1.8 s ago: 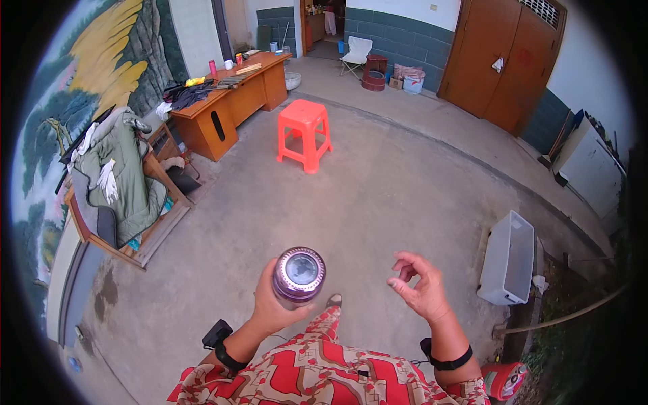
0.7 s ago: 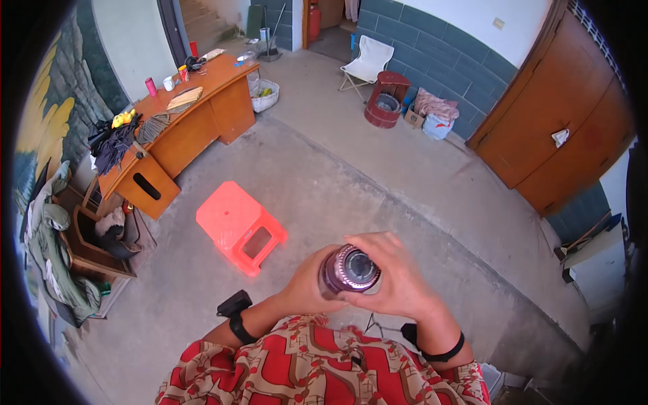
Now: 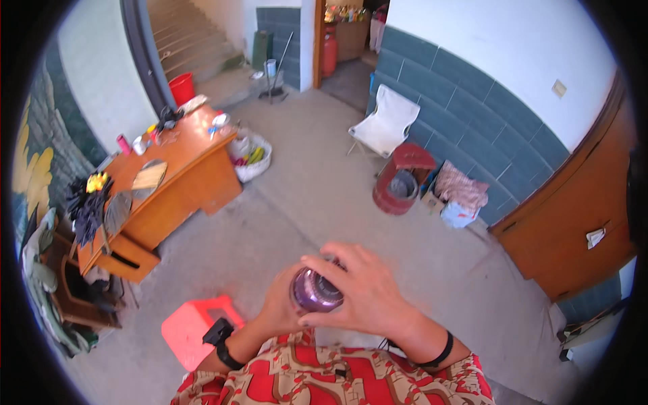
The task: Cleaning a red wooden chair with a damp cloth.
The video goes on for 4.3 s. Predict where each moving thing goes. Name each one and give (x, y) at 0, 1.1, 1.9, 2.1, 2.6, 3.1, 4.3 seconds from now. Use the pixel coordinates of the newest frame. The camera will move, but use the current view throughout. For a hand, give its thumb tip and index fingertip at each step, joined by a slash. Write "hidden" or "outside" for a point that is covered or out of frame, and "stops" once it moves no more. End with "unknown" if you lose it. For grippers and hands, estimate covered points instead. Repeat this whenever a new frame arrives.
purple steel insulated bottle: (312, 292) (324, 62) (333, 29) (336, 28) (344, 24) (359, 21) (373, 16)
round bottle screw lid: (326, 281) (332, 41) (337, 18) (340, 16) (347, 14) (363, 12) (376, 10)
left hand: (330, 320)/(319, 267) (331, 65)/(330, 60) (334, 31)/(336, 28) (336, 29)/(340, 27) (342, 26)/(346, 22) (357, 23)/(362, 20) (372, 16)/(377, 16)
right hand: (311, 317)/(313, 262) (337, 46)/(323, 37) (335, 22)/(336, 15) (339, 19)/(337, 13) (343, 16)/(348, 12) (358, 13)/(365, 9) (373, 11)/(375, 8)

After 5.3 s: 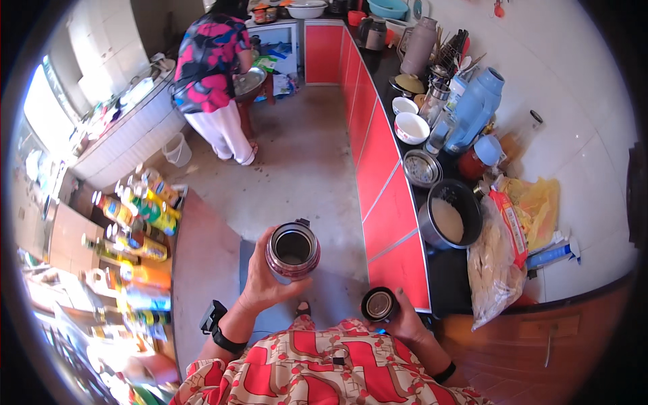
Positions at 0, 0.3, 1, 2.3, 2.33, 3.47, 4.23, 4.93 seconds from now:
purple steel insulated bottle: (292, 257) (305, 152) (338, 60) (386, 45) stops
round bottle screw lid: (379, 305) (373, 234) (361, 118) (369, 66) (369, 66) (388, 95) (392, 85) (392, 85)
left hand: (308, 281)/(277, 228) (316, 173)/(297, 131) (341, 69)/(336, 50) (385, 51)/(387, 40) (385, 51)/(387, 40) (366, 48)/(370, 37) (376, 57)/(382, 45) (384, 59)/(384, 48)
right hand: (399, 287)/(372, 293) (380, 241)/(369, 232) (357, 119)/(367, 127) (361, 71)/(378, 69) (361, 71)/(378, 69) (379, 101)/(398, 98) (399, 50)/(409, 52) (403, 52)/(401, 55)

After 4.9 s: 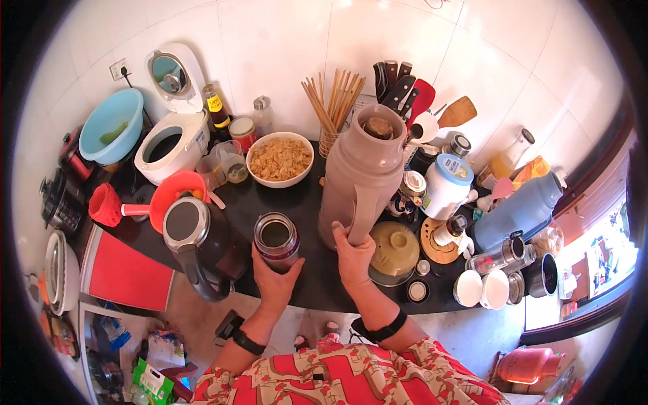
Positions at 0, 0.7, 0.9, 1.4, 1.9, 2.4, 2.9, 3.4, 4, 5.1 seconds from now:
large dusty-pink thermos flask with handle: (362, 177) (352, 210) (349, 210) (344, 215) (348, 219) (348, 211) (361, 210) (386, 218) (388, 214) (380, 265)
brown cork stopper: (379, 128) (366, 171) (362, 171) (391, 177) (380, 160) (357, 101) (134, 238) (180, 258) (175, 253) (175, 253)
left hand: (302, 262)/(258, 239) (302, 271)/(248, 247) (300, 301)/(255, 270) (370, 165)/(377, 142) (372, 171)/(366, 147) (354, 108)/(344, 88) (144, 243)/(135, 224) (191, 262)/(177, 251) (170, 269)/(154, 256) (344, 341)/(317, 248)
right hand: (335, 225)/(336, 231) (361, 268)/(362, 269) (358, 270)/(358, 269) (352, 266)/(357, 271) (353, 265)/(362, 273) (356, 264)/(367, 269) (375, 259)/(383, 262) (404, 249)/(401, 250) (407, 248)/(401, 255) (413, 314)/(435, 295)

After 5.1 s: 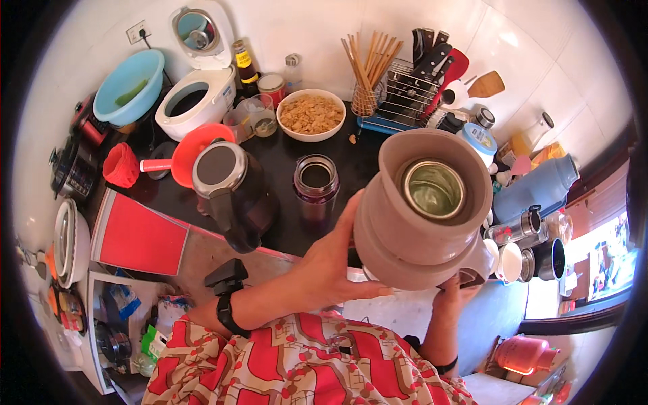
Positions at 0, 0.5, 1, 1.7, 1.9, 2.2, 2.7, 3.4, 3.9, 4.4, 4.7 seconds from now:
large dusty-pink thermos flask with handle: (420, 215) (403, 229) (399, 235) (399, 239) (400, 239) (402, 240) (401, 240) (402, 238) (405, 238) (399, 238) (397, 238)
left hand: (385, 292)/(362, 192) (384, 286)/(363, 211) (385, 276)/(371, 219) (389, 275)/(383, 227) (390, 278)/(379, 227) (392, 279)/(378, 226) (390, 276)/(377, 225) (392, 275)/(379, 224) (391, 273)/(386, 229) (354, 260)/(367, 244) (351, 257)/(363, 238)
right hand: (446, 269)/(464, 253) (449, 263)/(459, 259) (441, 259)/(462, 260) (448, 258)/(465, 253) (450, 259)/(465, 254) (450, 257)/(466, 252) (449, 253)/(464, 242) (449, 250)/(467, 235) (449, 249)/(469, 235) (434, 248)/(454, 230) (431, 250)/(450, 231)

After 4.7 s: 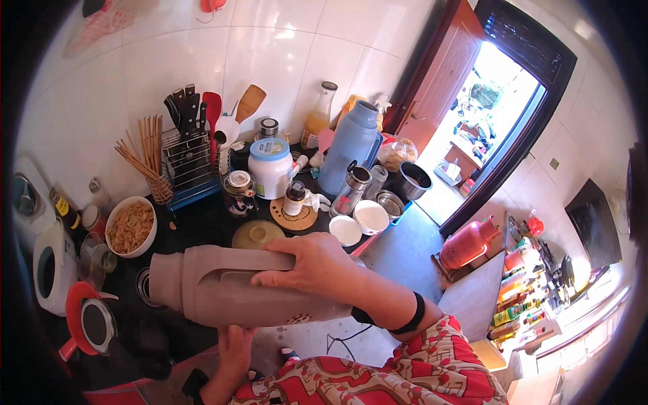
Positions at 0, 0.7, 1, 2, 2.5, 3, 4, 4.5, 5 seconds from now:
left hand: (230, 324)/(230, 302) (262, 318)/(238, 291) (260, 316)/(231, 285) (254, 316)/(229, 283) stops
right hand: (261, 282)/(270, 254) (273, 274)/(280, 246) (266, 273)/(283, 244) (263, 269)/(283, 243) (260, 268)/(280, 242) (260, 268)/(280, 242) (259, 267)/(279, 240) stops

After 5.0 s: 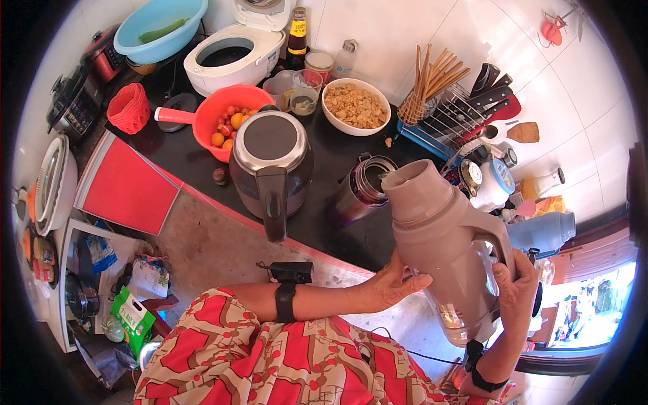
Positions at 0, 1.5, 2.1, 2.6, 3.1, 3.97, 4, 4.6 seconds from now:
large dusty-pink thermos flask with handle: (443, 247) (456, 232) (483, 225) (477, 196) (439, 166) (459, 172) (460, 174) (478, 187)
brown cork stopper: (221, 175) (221, 175) (221, 175) (221, 175) (221, 175) (206, 148) (226, 142) (503, 116)
left hand: (430, 282)/(421, 231) (427, 288)/(410, 217) (335, 316)/(353, 293) (206, 247)/(209, 251) (222, 204)/(211, 188) (203, 162)/(199, 128) (221, 162)/(217, 122) (490, 125)/(488, 107)
right hand: (492, 264)/(499, 254) (475, 281)/(480, 279) (451, 270)/(455, 267) (437, 236)/(437, 243) (449, 211)/(449, 212) (437, 203)/(438, 205) (434, 203)/(437, 204) (441, 281)/(470, 281)

